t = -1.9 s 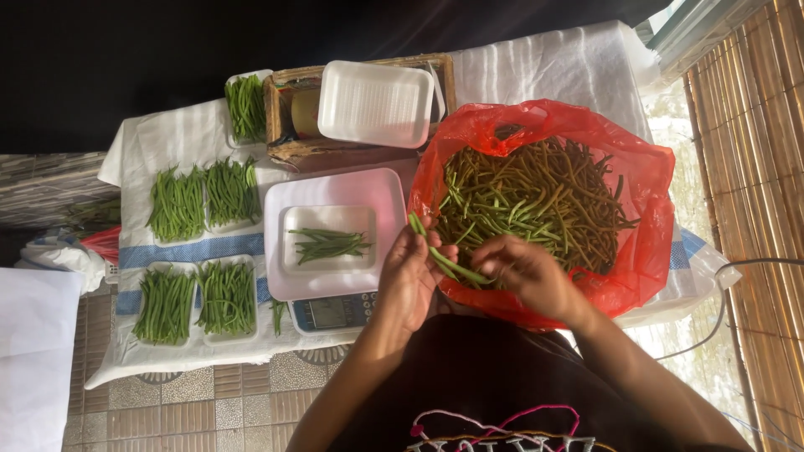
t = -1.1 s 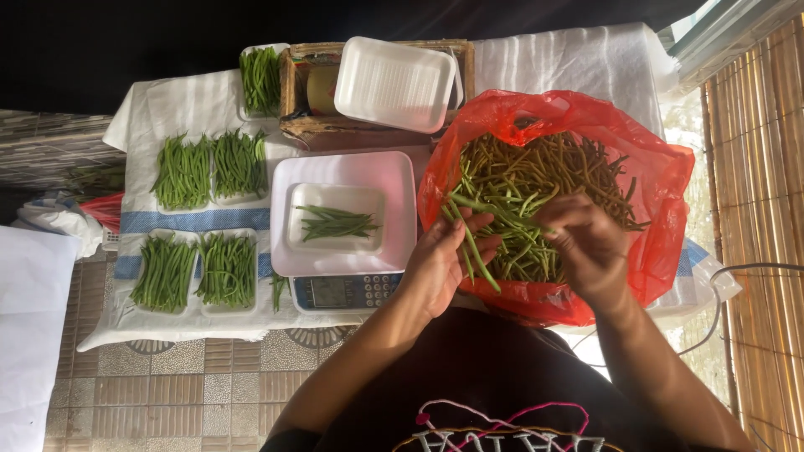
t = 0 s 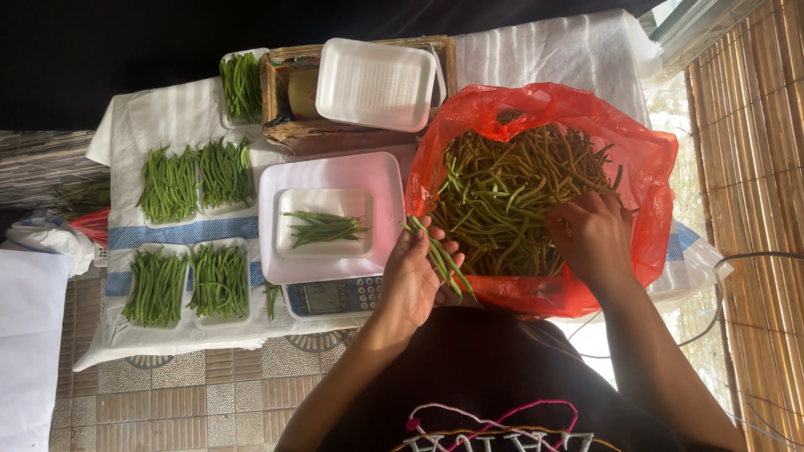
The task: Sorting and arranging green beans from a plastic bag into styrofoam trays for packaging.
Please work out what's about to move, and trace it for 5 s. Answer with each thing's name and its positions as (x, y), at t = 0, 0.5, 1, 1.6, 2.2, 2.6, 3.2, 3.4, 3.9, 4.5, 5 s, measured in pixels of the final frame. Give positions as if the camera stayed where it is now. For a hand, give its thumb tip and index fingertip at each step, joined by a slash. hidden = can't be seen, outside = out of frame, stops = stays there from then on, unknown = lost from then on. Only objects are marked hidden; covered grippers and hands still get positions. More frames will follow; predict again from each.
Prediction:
bunch of green beans: (441, 257) (452, 260) (459, 249) (450, 260) (453, 263) (432, 285) (410, 299) (407, 299) (414, 278) (408, 285) (427, 275)
left hand: (421, 230)/(428, 220) (435, 232)/(441, 222) (437, 229)/(442, 217) (433, 231)/(439, 219) (439, 235)/(443, 216) (413, 251)/(426, 235) (405, 253)/(416, 242) (407, 253)/(417, 241) (417, 234)/(428, 224) (409, 241)/(419, 235) (427, 234)/(436, 225)
right hand: (553, 220)/(554, 213) (573, 217)/(568, 218) (474, 273)/(472, 268) (569, 223)/(560, 218) (454, 245)/(458, 235) (425, 263)/(425, 257) (497, 188)/(500, 188) (523, 156)/(525, 149) (447, 266)/(448, 261) (478, 185)/(485, 183) (446, 222)/(443, 219)

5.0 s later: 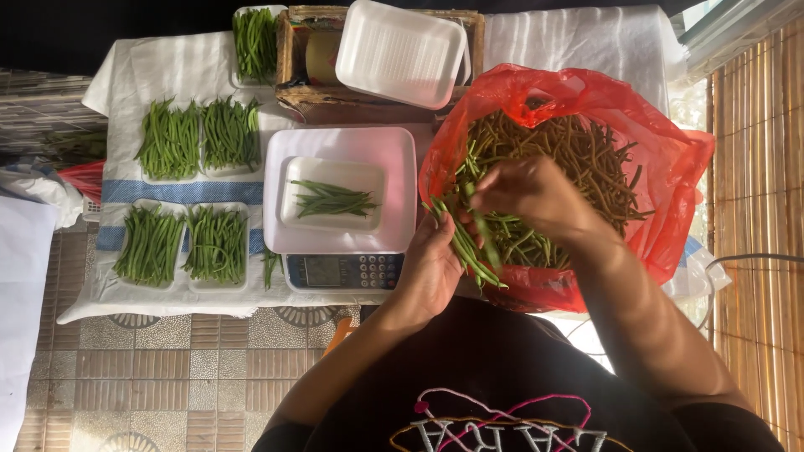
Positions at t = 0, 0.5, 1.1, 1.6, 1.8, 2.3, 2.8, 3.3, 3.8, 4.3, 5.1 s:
bunch of green beans: (466, 246) (360, 219) (333, 187) (318, 193) stops
long green bean: hidden hidden hidden hidden hidden hidden hidden hidden (448, 189) (430, 212) (454, 217)
left hand: (447, 212)/(455, 205) (342, 192)/(347, 191) (300, 171)/(305, 176) (324, 160)/(309, 152) (353, 172)/(344, 160) (383, 188)/(380, 176) (390, 199)/(387, 188) (405, 210)/(403, 198) (442, 209)/(457, 192) (426, 205)/(444, 198) (451, 208)/(463, 187)
right hand: (473, 199)/(468, 197) (485, 190)/(479, 177) (577, 184)/(577, 169) (578, 186)/(567, 183) (601, 183)/(592, 174) (542, 180)/(533, 175) (557, 143)/(569, 137) (529, 151)/(533, 145) (491, 177)/(488, 163) (487, 194)/(511, 194) (540, 180)/(537, 174)

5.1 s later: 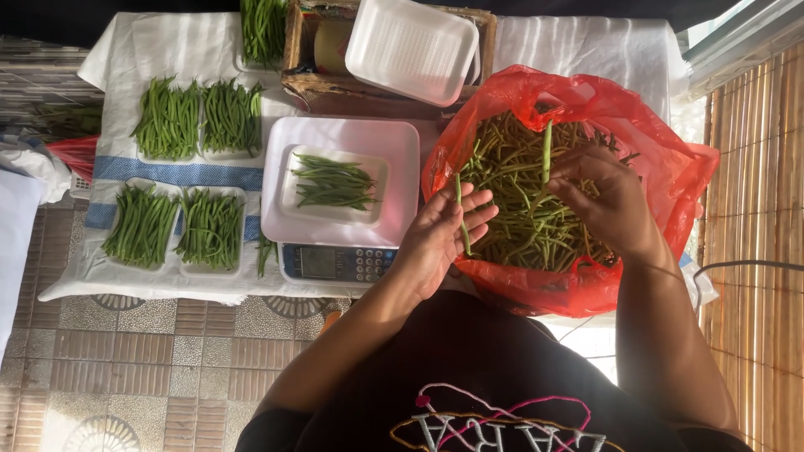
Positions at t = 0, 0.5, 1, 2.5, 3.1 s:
long green bean: (461, 215) (461, 212) (460, 218) (413, 257) (466, 249)
curved green bean: (546, 153) (481, 199) (476, 211) hidden hidden
slender green bean: hidden hidden hidden (535, 174) (498, 219)
left hand: (458, 206)/(471, 186) (462, 206)/(470, 185) (464, 213)/(467, 188) (399, 223)/(410, 223) (455, 220)/(462, 215)
right hand: (548, 183)/(545, 177) (509, 228)/(503, 222) (505, 235)/(500, 227) (556, 196)/(558, 189) (518, 221)/(524, 212)

